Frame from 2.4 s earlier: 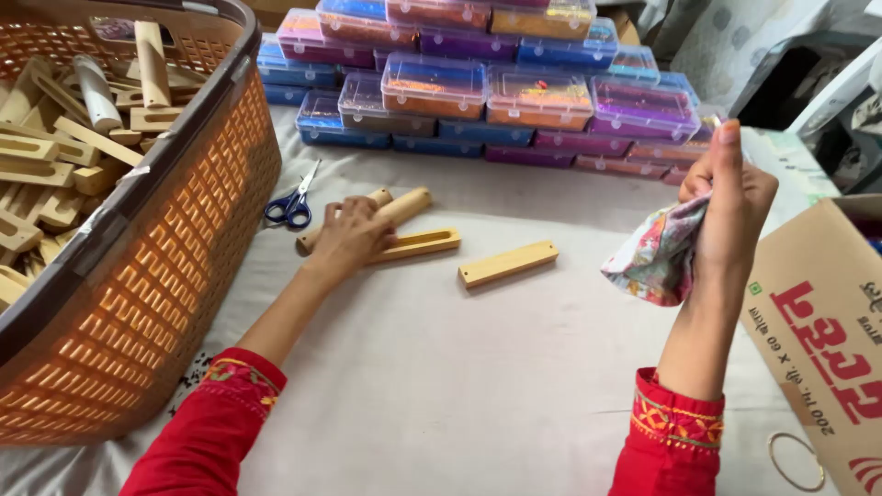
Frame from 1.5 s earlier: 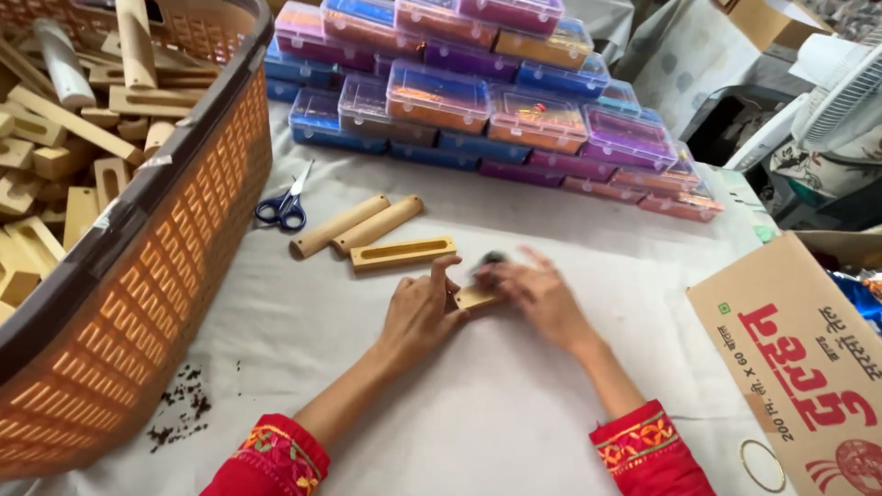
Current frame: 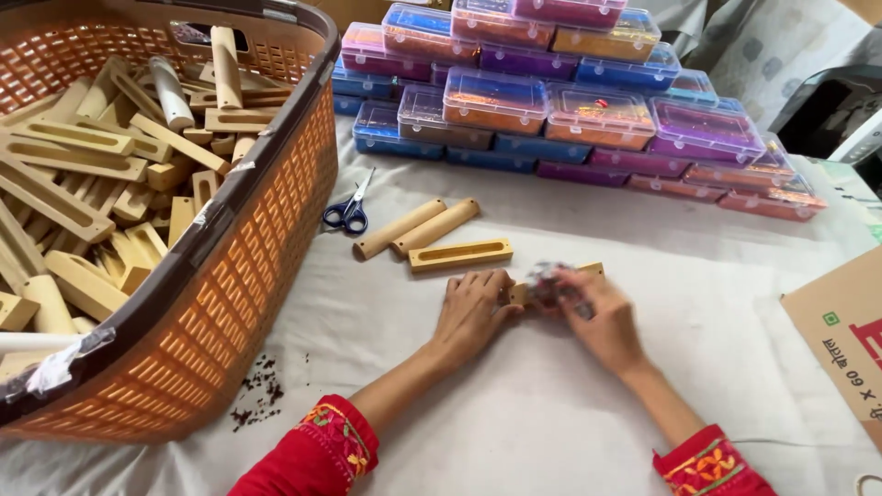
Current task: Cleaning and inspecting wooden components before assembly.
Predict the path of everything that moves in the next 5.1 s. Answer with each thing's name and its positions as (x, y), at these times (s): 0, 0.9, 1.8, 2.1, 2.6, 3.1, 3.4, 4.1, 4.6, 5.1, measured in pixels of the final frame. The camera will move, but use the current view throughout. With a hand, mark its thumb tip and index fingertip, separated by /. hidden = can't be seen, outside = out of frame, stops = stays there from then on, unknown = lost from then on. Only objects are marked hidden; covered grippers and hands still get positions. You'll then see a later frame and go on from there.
slotted rectangular wooden block: (555, 285) (549, 291) (535, 293) (557, 286) (549, 288) (559, 284) (552, 282) (565, 285) stops
patterned cleaning cloth: (551, 287) (571, 274) (555, 282) (539, 290) (556, 286) (528, 289) (572, 278) (523, 298) stops
left hand: (519, 309)/(505, 286) (514, 311)/(511, 264) (518, 304)/(505, 292) (516, 302)/(513, 292) (520, 298)/(514, 277) (517, 306)/(509, 246) (517, 303)/(506, 257) (521, 306)/(516, 265) (521, 306)/(517, 266) (520, 307)/(517, 272)
right hand: (558, 300)/(557, 280) (594, 292)/(576, 274) (572, 302)/(557, 280) (564, 302)/(544, 283) (580, 297)/(565, 278) (556, 307)/(539, 289) (590, 291)/(578, 279) (558, 309)/(534, 292) (554, 310)/(535, 293) (550, 311)/(533, 291)

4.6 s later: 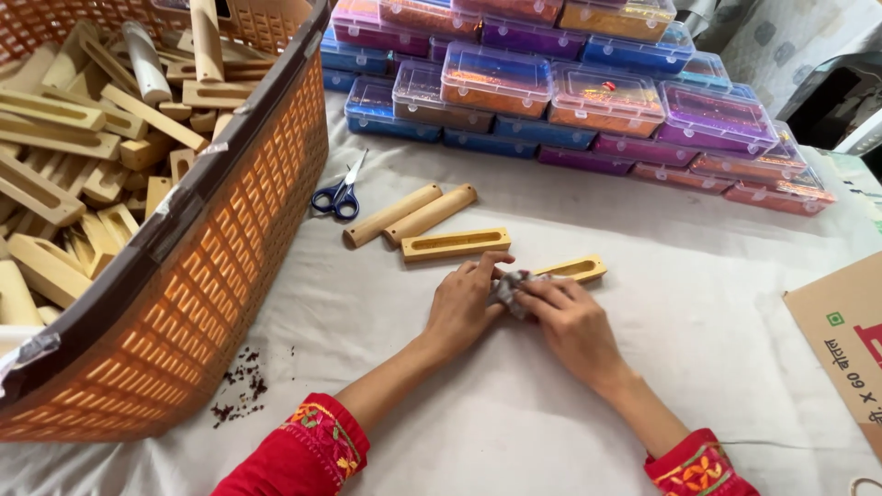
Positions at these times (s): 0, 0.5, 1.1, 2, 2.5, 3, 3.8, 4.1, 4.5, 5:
patterned cleaning cloth: (514, 292) (513, 288) (515, 290) (511, 284) (519, 286) (518, 285) (558, 283) (562, 283) (527, 282) (553, 274)
left hand: (511, 302)/(507, 261) (509, 303)/(507, 267) (505, 306)/(500, 272) stops
right hand: (545, 306)/(525, 290) (540, 308)/(522, 287) (549, 301)/(524, 281) (547, 307)/(521, 279) (559, 304)/(527, 282) (546, 301)/(527, 284) (581, 287)/(567, 278) (586, 288)/(574, 277) (560, 298)/(538, 279) (587, 293)/(561, 269)

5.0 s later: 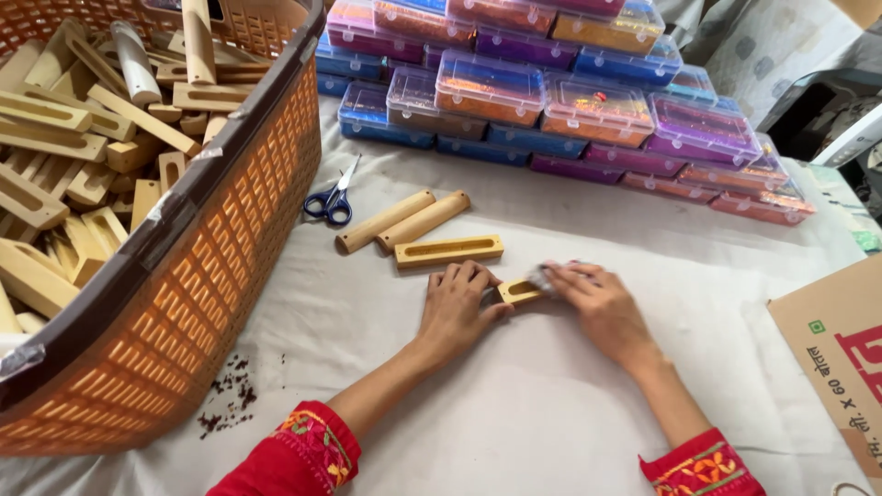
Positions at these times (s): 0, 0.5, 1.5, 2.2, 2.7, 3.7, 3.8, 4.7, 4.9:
slotted rectangular wooden block: (544, 287) (552, 280) (539, 275) (533, 268) (534, 270) (535, 270) (540, 273) stops
patterned cleaning cloth: (546, 278) (521, 289) (516, 284) (577, 256) (574, 260) (568, 265) (540, 278) (539, 277) (516, 283)
left hand: (511, 310)/(497, 281) (509, 307)/(498, 282) (486, 299)/(484, 259) (499, 299)/(500, 273) (508, 295)/(502, 277) (510, 300)/(499, 268) (511, 299)/(493, 270) (495, 293)/(501, 269) (484, 297)/(501, 261)
right hand: (578, 298)/(554, 274) (558, 308)/(525, 283) (548, 293)/(525, 275) (600, 273)/(580, 248) (597, 277)/(578, 252) (589, 281)/(567, 253) (566, 294)/(543, 266) (563, 288)/(542, 264) (550, 295)/(525, 271)

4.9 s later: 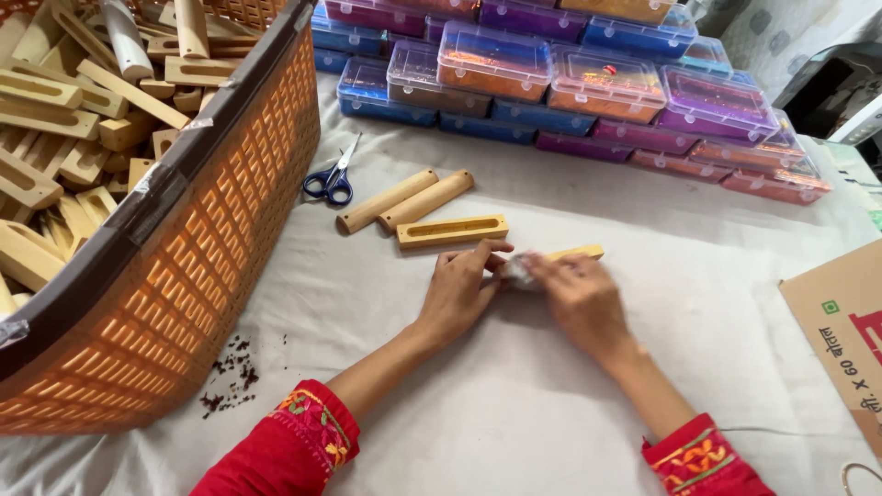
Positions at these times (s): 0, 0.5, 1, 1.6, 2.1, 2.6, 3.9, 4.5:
patterned cleaning cloth: (521, 271) (503, 281) (519, 275) (588, 259) (550, 259) (526, 273) (578, 258) (535, 275)
left hand: (488, 286)/(506, 249) (490, 292)/(498, 264) (510, 288)/(508, 271) (503, 287)/(511, 267) (518, 297)/(511, 272) (510, 292)/(508, 257) (518, 295)/(505, 270) (523, 293)/(509, 267)
right hand: (556, 283)/(530, 259) (532, 296)/(507, 272) (546, 288)/(528, 264) (604, 268)/(589, 243) (572, 281)/(560, 261) (559, 288)/(542, 268) (594, 276)/(573, 257) (558, 282)/(547, 272)

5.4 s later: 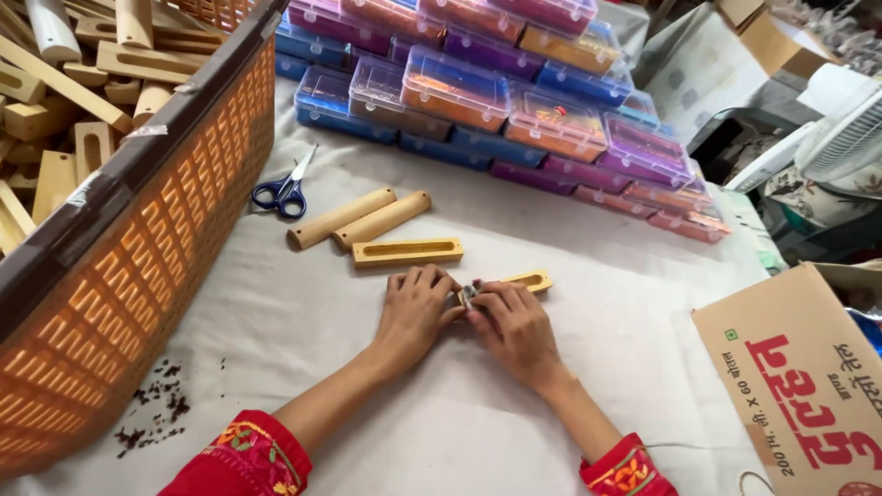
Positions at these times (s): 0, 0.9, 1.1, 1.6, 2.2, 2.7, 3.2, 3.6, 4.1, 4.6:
patterned cleaning cloth: (470, 296) (471, 292) (518, 283) (514, 281) (471, 292) (467, 289) (461, 294) (488, 287) (478, 292) (472, 291)
left hand: (466, 311)/(457, 287) (465, 309)/(452, 285) (467, 311)/(451, 285) (467, 309)/(452, 283) (464, 309)/(452, 284) (466, 312)/(455, 290) (448, 311)/(450, 268) (462, 300)/(462, 276) (464, 310)/(455, 292) (464, 313)/(452, 281)
right hand: (478, 310)/(486, 299) (491, 309)/(481, 290) (522, 294)/(516, 277) (526, 289)/(516, 273) (494, 304)/(476, 289) (486, 316)/(464, 292) (484, 316)/(468, 286) (509, 298)/(494, 274) (502, 304)/(487, 284) (490, 313)/(468, 288)

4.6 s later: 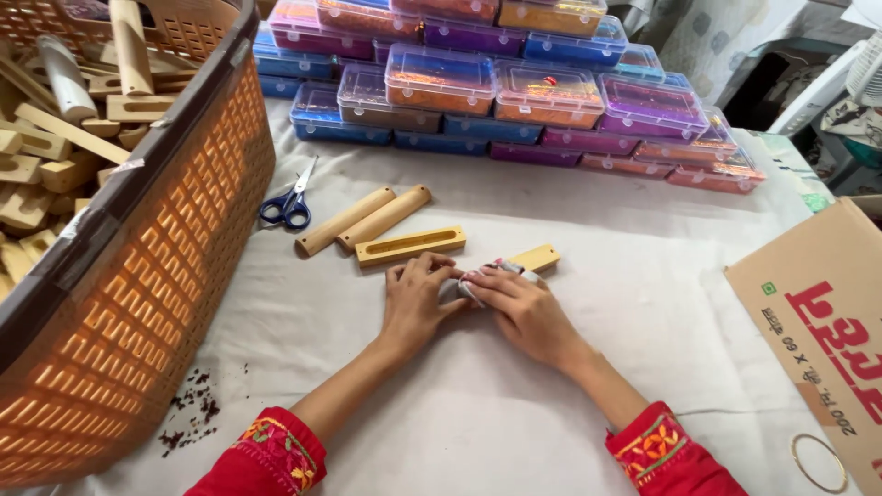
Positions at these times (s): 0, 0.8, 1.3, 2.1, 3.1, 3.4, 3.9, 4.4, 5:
patterned cleaning cloth: (482, 282) (530, 258) (495, 276) (547, 269) (537, 275) (509, 292) (517, 287) (536, 271) (545, 268)
left hand: (476, 305)/(461, 274) (476, 298)/(464, 274) (460, 282)/(467, 259) (475, 294)/(467, 275) (483, 306)/(479, 275) (481, 309)/(480, 272) (479, 304)/(477, 271) (478, 299)/(471, 265) (485, 303)/(475, 266)
right hand: (502, 302)/(478, 279) (546, 272)/(527, 255) (526, 279)/(503, 256) (559, 268)/(549, 265) (547, 272)/(536, 262) (527, 285)/(516, 273) (533, 285)/(521, 273) (549, 274)/(526, 256) (559, 275)/(542, 262)

